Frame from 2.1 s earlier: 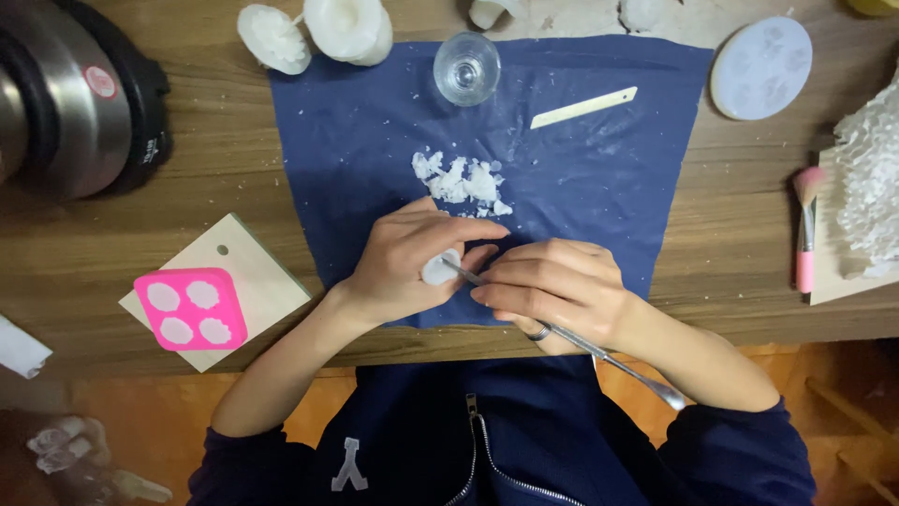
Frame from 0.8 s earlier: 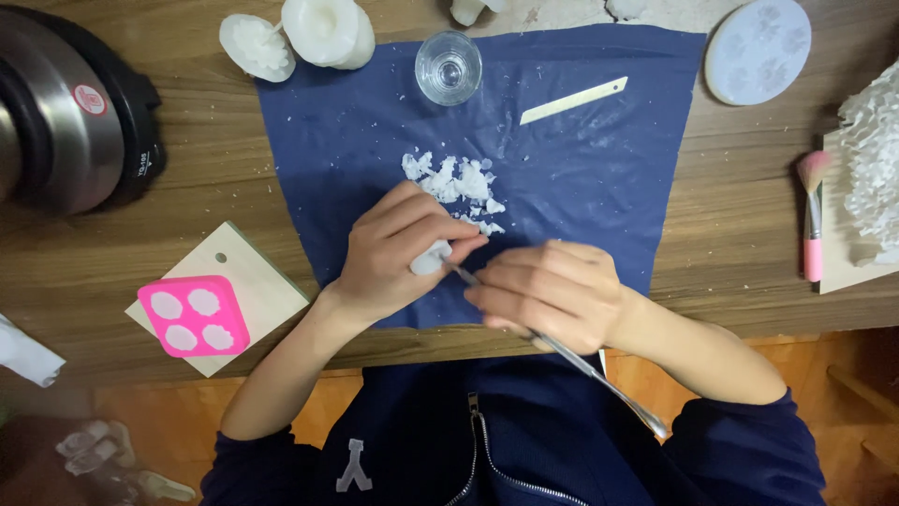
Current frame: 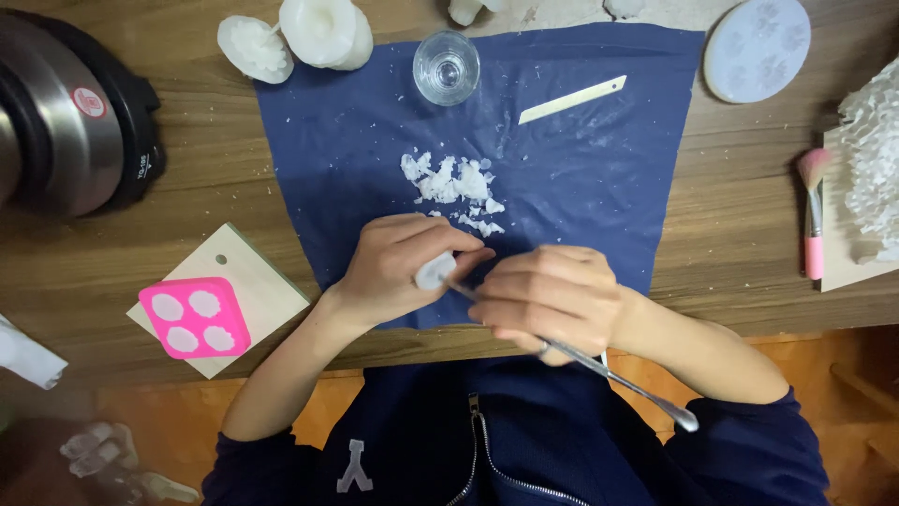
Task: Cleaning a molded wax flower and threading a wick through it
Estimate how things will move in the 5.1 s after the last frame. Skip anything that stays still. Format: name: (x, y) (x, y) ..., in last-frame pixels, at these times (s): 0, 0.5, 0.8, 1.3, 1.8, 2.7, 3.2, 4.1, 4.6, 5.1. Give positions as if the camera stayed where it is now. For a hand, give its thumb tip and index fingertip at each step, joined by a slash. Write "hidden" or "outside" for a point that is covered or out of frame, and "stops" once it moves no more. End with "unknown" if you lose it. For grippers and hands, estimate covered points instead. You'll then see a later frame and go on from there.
small white cylindrical silicone mold: (435, 270) (434, 271) (434, 274) (433, 263) (432, 259) (432, 274) (438, 252) (432, 258) (431, 270) (432, 247)
long metal spatula tool: (565, 350) (557, 346) (561, 345) (574, 343) (567, 342) (568, 351) (577, 348) (561, 321) (588, 335) (572, 327)
left hand: (481, 242)/(487, 251) (476, 263)/(478, 258) (474, 268)/(480, 274) (472, 260)/(455, 254) (479, 246)/(447, 259) (485, 263)/(447, 273) (481, 240)/(463, 234) (479, 239)/(438, 260) (475, 270)/(442, 255) (478, 237)/(462, 236)
right hand: (502, 325)/(472, 314) (497, 321)/(476, 312) (498, 319)/(479, 309) (512, 320)/(492, 310) (503, 311)/(485, 303) (511, 330)/(488, 319) (516, 327)/(498, 312) (507, 302)/(487, 299) (524, 319)/(500, 313) (518, 312)/(490, 304)

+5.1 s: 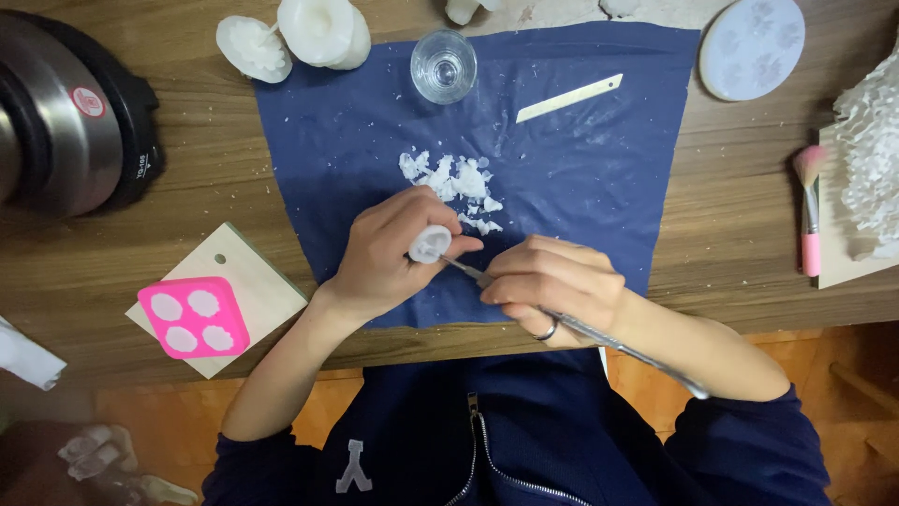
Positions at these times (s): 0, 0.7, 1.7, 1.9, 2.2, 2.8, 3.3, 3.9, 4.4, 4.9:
small white cylindrical silicone mold: (430, 245) (426, 258) (429, 247) (432, 238) (430, 257) (427, 265) (437, 230) (439, 232) (367, 240) (372, 255)
long metal spatula tool: (569, 322) (553, 329) (574, 318) (575, 320) (549, 322) (550, 334) (575, 315) (579, 323) (592, 310) (554, 330)
left hand: (475, 235)/(460, 234) (477, 246)/(435, 260) (468, 243)/(442, 236) (473, 239)/(461, 224) (478, 243)/(463, 246) (475, 260)/(450, 258) (462, 234)/(469, 211) (470, 239)/(475, 196) (432, 244)/(442, 216) (460, 261)/(449, 228)
right hand: (515, 307)/(488, 300) (501, 313)/(483, 304) (512, 297)/(492, 291) (518, 299)/(500, 299) (493, 297)/(474, 297) (497, 310)/(478, 307) (515, 288)/(496, 286) (527, 296)/(503, 292) (543, 304)/(530, 292) (523, 311)/(499, 312)

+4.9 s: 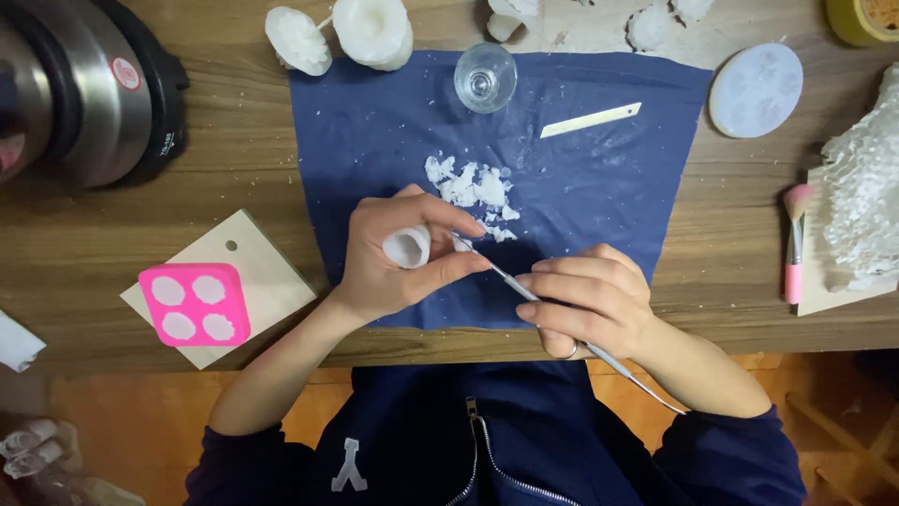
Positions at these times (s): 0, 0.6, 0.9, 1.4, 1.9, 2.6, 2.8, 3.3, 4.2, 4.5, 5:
small white cylindrical silicone mold: (406, 247) (401, 248) (417, 229) (446, 237) (422, 254) (466, 247) (464, 228) (461, 260) (469, 274) (480, 281) (485, 277)
long metal spatula tool: (573, 333) (585, 336) (633, 327) (559, 336) (596, 208) outside outside outside (702, 484) (681, 484) outside
left hand: (491, 260)/(484, 227) (472, 242)/(476, 232) (470, 226)/(466, 188) (482, 217)/(491, 216) (494, 251)/(428, 258) (596, 246)/(497, 248) (624, 208)/(489, 240) (617, 230)/(493, 254) (619, 203)/(487, 248) (636, 218)/(492, 259) (619, 163)/(498, 247)
right hand: (544, 314)/(520, 313) (560, 321)/(538, 324) (609, 325)/(601, 324) (531, 312)/(512, 312) (577, 216)/(577, 188) outside outside/(783, 447) (564, 493)/(597, 426) (574, 463)/(579, 388) (550, 449)/(573, 390) (691, 488)/(622, 391)

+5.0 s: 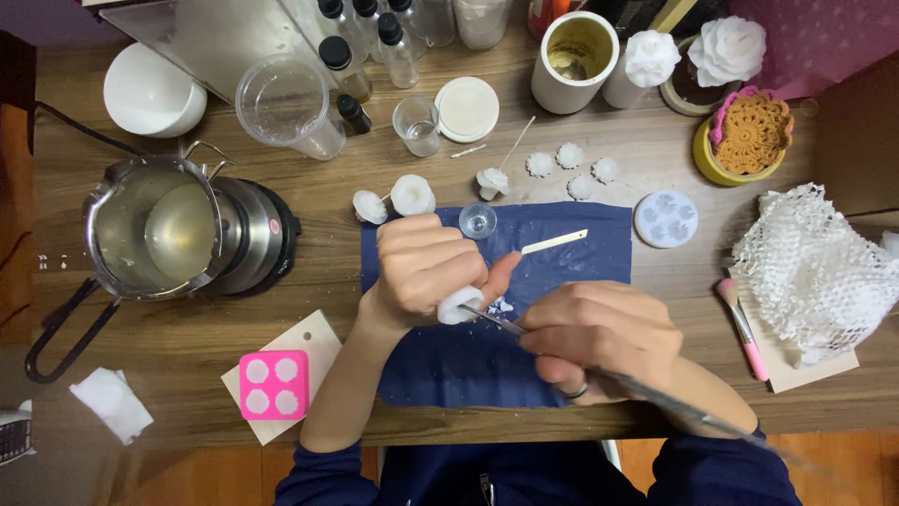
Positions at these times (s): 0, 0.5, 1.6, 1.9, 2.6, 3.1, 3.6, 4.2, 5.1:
small white cylindrical silicone mold: (459, 305) (467, 298) (462, 285) (459, 281) (456, 289) (459, 299) (469, 287) (467, 313) (475, 303)
long metal spatula tool: (632, 385) (619, 380) (589, 379) (581, 386) (653, 323) (621, 328) (628, 349) (654, 370) (637, 381)
left hand: (513, 249)/(465, 291) (519, 287)/(488, 290) (526, 258)/(482, 277) (521, 248)/(471, 274) (509, 234)/(468, 274) (516, 247)/(470, 285) (527, 263)/(487, 274) (532, 270)/(479, 297) (530, 298)/(493, 290)
right hand: (538, 370)/(518, 345) (507, 347)/(503, 317) (507, 355)/(516, 332) (499, 341)/(502, 327) (556, 312)/(539, 317) (532, 316)/(520, 320) (544, 337)/(528, 316) (549, 353)/(527, 345) (538, 351)/(522, 342)

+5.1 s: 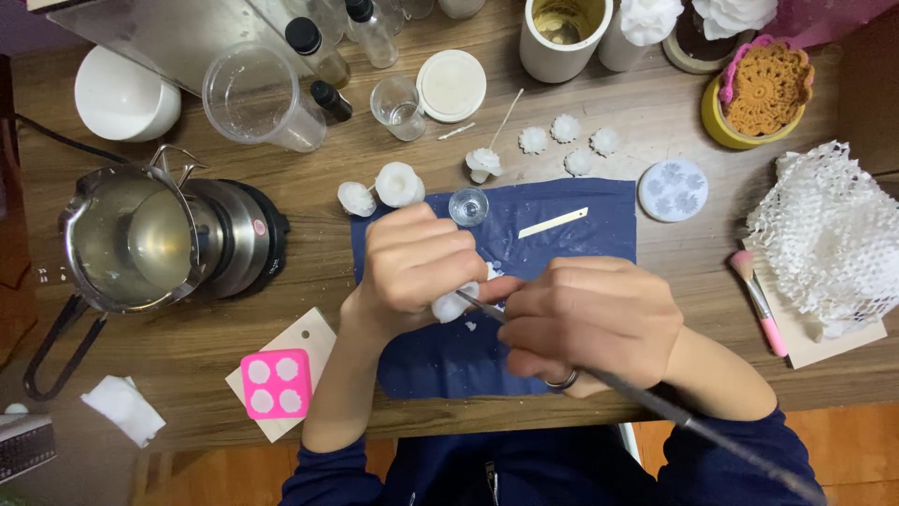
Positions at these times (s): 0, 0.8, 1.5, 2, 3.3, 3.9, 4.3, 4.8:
small white cylindrical silicone mold: (454, 302) (444, 322) (438, 321) (439, 316) (435, 312) (432, 303) (453, 288) (434, 299)
long metal spatula tool: (625, 387) (644, 381) (602, 406) (597, 400) (625, 378) (647, 398) (597, 389) (651, 388)
left hand: (510, 296)/(475, 285) (514, 271)/(430, 302) (506, 266)/(427, 303) (505, 260)/(432, 294) (511, 267)/(440, 296) (511, 269)/(449, 284) (515, 262)/(468, 274) (511, 256)/(439, 283)
right hand: (515, 358)/(501, 345) (527, 367)/(507, 350) (499, 382)/(488, 353) (502, 378)/(492, 344) (516, 362)/(495, 345) (534, 380)/(512, 357) (489, 351)/(493, 322) (539, 378)/(515, 357)

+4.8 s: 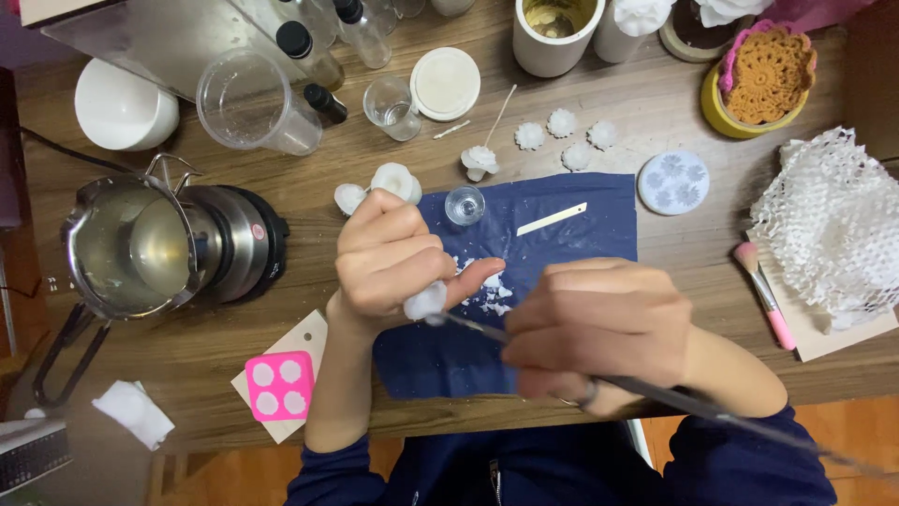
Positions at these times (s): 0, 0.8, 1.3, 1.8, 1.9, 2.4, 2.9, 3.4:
small white cylindrical silicone mold: (426, 299) (417, 303) (422, 313) (440, 283) (437, 285) (422, 291) stops
long metal spatula tool: (639, 387) (640, 384) (599, 389) (588, 389) (575, 395) (602, 411) (598, 398) (569, 392)
left hand: (501, 254)/(430, 283) (491, 248)/(422, 283) (488, 251)/(418, 290) (502, 252)/(464, 264) (507, 256)/(462, 269) (493, 245)/(435, 277) (486, 236)/(432, 275) (489, 240)/(446, 279)
right hand: (525, 378)/(504, 356) (523, 372)/(501, 361) (497, 367)/(481, 355) (485, 360)/(485, 325) (474, 360)/(479, 325) (518, 409)/(499, 367) (524, 399)/(486, 364) (463, 363)/(477, 350)

